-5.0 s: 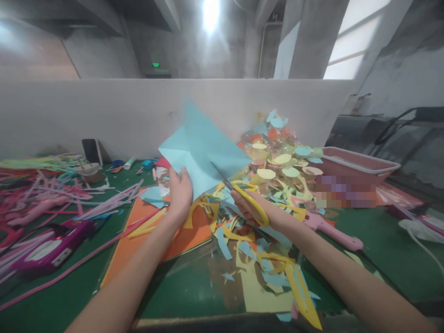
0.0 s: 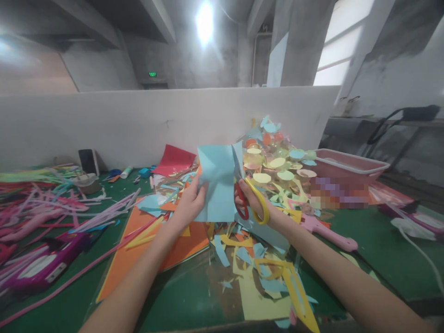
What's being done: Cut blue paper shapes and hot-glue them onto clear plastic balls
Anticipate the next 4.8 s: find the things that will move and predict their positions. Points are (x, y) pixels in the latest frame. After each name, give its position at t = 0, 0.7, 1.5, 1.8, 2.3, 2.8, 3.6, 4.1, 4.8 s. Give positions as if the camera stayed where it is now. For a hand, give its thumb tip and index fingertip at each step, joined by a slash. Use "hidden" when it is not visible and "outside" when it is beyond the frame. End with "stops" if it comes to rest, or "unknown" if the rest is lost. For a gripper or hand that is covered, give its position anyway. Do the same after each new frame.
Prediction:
yellow and red scissors: (248, 192) (244, 191) (234, 200) (223, 215) (232, 233) (232, 233) (232, 233) (232, 233) (226, 224)
light blue paper sheet: (218, 183) (209, 183) (189, 171) (189, 172) (208, 181) (222, 204) (235, 227) (223, 200) (193, 164)
light blue paper strip: hidden hidden (226, 171) (231, 193) (237, 194) hidden hidden hidden (222, 193)
left hand: (207, 183)/(210, 177) (200, 180)/(203, 179) (183, 176)/(184, 174) (182, 175)/(183, 171) (199, 179)/(200, 176) (220, 193)/(223, 192) (226, 202)/(226, 201) (208, 189)/(206, 195) (187, 179)/(183, 178)
right hand: (236, 179)/(243, 200) (234, 181)/(239, 198) (225, 205)/(238, 209) (226, 222)/(234, 222) (231, 201)/(238, 218) (236, 184)/(236, 199) (228, 203)/(227, 211) (238, 190)/(237, 191) (230, 233)/(239, 229)

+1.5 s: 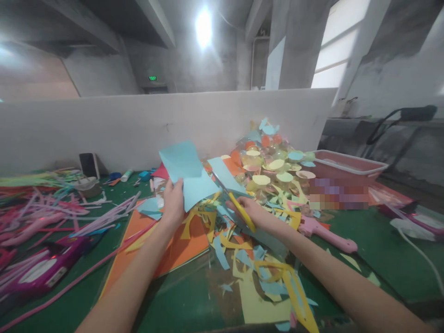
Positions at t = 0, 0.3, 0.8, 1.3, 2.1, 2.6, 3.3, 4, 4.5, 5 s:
yellow and red scissors: (234, 203) (222, 218) (232, 235) (232, 235) (232, 235) (232, 235) (226, 227) (231, 205) stops
light blue paper sheet: (189, 174) (189, 174) (208, 183) (222, 207) (235, 229) (223, 202) (193, 167) (182, 154) (190, 158) (187, 158)
light blue paper strip: (225, 174) (230, 195) (236, 196) hidden hidden hidden (220, 196) stops
left hand: (182, 179)/(184, 176) (182, 178)/(183, 174) (199, 182)/(200, 178) (219, 195)/(222, 194) (225, 204)/(226, 203) (207, 192)/(206, 197) (186, 182)/(183, 181) (176, 173)/(172, 178) (183, 175)/(180, 179) (181, 176)/(178, 179)
right hand: (224, 207)/(238, 212) (226, 224)/(234, 224) (231, 204)/(237, 220) (236, 187)/(235, 201) (227, 205)/(227, 213) (238, 192)/(237, 193) (230, 235)/(238, 231) (221, 215)/(231, 216) stops

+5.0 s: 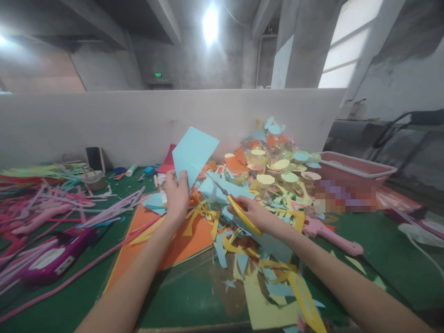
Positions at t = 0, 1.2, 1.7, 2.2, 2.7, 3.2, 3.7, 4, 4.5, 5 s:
yellow and red scissors: (234, 203) hidden hidden hidden (241, 200) (243, 200) (244, 196) (251, 194) (243, 200) (226, 239)
light blue paper sheet: (193, 154) (213, 160) (221, 160) (231, 163) (238, 169) (232, 183) (232, 192) stops
light blue paper triangle: hidden hidden hidden hidden hidden hidden (216, 180) (208, 177) (189, 174) (208, 179)
left hand: (186, 172)/(183, 175) (200, 174)/(197, 175) (207, 175)/(202, 178) (214, 178)/(208, 181) (221, 182)/(215, 185) (217, 180)/(210, 183) (227, 188)/(215, 175) (219, 181)/(206, 172) (197, 175)/(198, 181) (209, 187)/(206, 177)

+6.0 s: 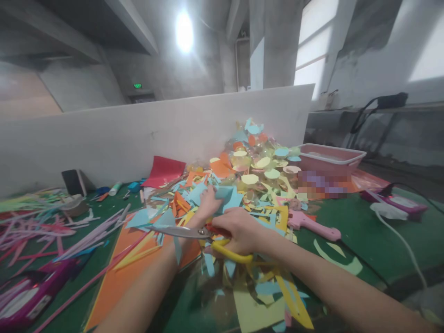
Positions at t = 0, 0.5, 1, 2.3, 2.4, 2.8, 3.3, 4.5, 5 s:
yellow and red scissors: (211, 239) (211, 238) (211, 237) (213, 243) (213, 242) (213, 244) (213, 244) (212, 240) (213, 230)
light blue paper triangle: (212, 193) (172, 186) (132, 215) (140, 216) (140, 216) (141, 219) (141, 218) (139, 222) (139, 222)
left hand: (222, 201)/(218, 192) (170, 185)/(167, 181) (125, 217)/(117, 202) unknown
right hand: (204, 252)/(226, 239) (205, 248)/(221, 238) (210, 244)/(221, 234) (212, 250)/(219, 239) (213, 250)/(219, 239) (216, 249)/(221, 240) (216, 248)/(222, 240) (213, 245)/(219, 235) (209, 240)/(221, 226)

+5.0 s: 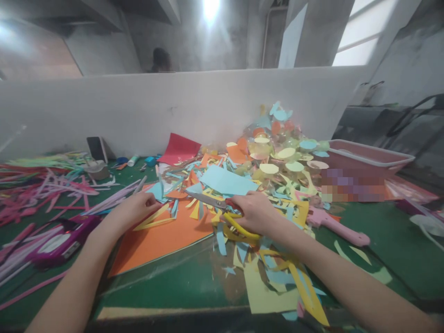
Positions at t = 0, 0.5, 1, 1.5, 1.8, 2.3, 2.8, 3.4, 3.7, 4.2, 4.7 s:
yellow and red scissors: (225, 211) (225, 211) (224, 211) (246, 184) (244, 189) (238, 192) (241, 188) (241, 189) (238, 191) (235, 192) (240, 184)
light blue paper sheet: (228, 180) (228, 180) (228, 180) (228, 180) (227, 178) (219, 175) (213, 170) (219, 175) (224, 180) (224, 178) (219, 179)
left hand: (164, 204)/(154, 208) (145, 207)/(139, 213) (153, 186)/(149, 191) (212, 183)/(207, 188) (228, 194)/(225, 189) (218, 189)/(221, 187) (198, 179)/(207, 172) (201, 167)/(208, 172) (216, 178)/(217, 181) (218, 180)/(219, 179) (210, 176)/(210, 181)
right hand: (221, 219)/(234, 209) (224, 219)/(231, 207) (224, 218)/(233, 208) (236, 182)/(252, 195) (232, 191)/(246, 196) (228, 197)/(239, 194) (233, 192)/(241, 183) (232, 196)/(241, 189) (228, 201)/(238, 193) (227, 202)/(236, 196) (229, 189)/(236, 189)

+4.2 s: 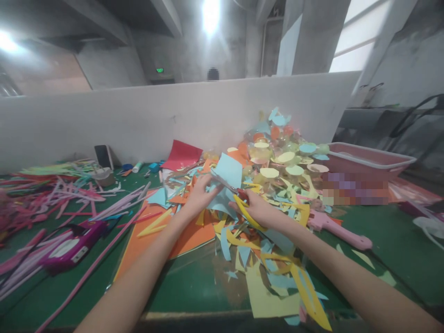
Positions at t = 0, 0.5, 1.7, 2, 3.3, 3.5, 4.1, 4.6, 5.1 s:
yellow and red scissors: (237, 196) (241, 188) (239, 193) (240, 191) (242, 190) (242, 183) stops
light blue paper sheet: (225, 183) (221, 184) (213, 177) (219, 181) (213, 176) (215, 173) (210, 168) (227, 180) (227, 178)
left hand: (220, 185)/(221, 183) (212, 181)/(212, 186) (201, 169)/(205, 170) (216, 182)/(216, 181) (204, 173)/(204, 175) (206, 172)/(209, 175) (200, 172)/(199, 165) (210, 188)/(221, 177) (220, 179)/(214, 176)
right hand: (229, 206)/(238, 200) (230, 194)/(237, 194) (242, 201)/(242, 189) (245, 200)/(244, 187) (243, 196)/(247, 185) (240, 191)/(249, 181) (236, 189)/(244, 181) (236, 188)/(239, 188) (234, 192)/(238, 191)

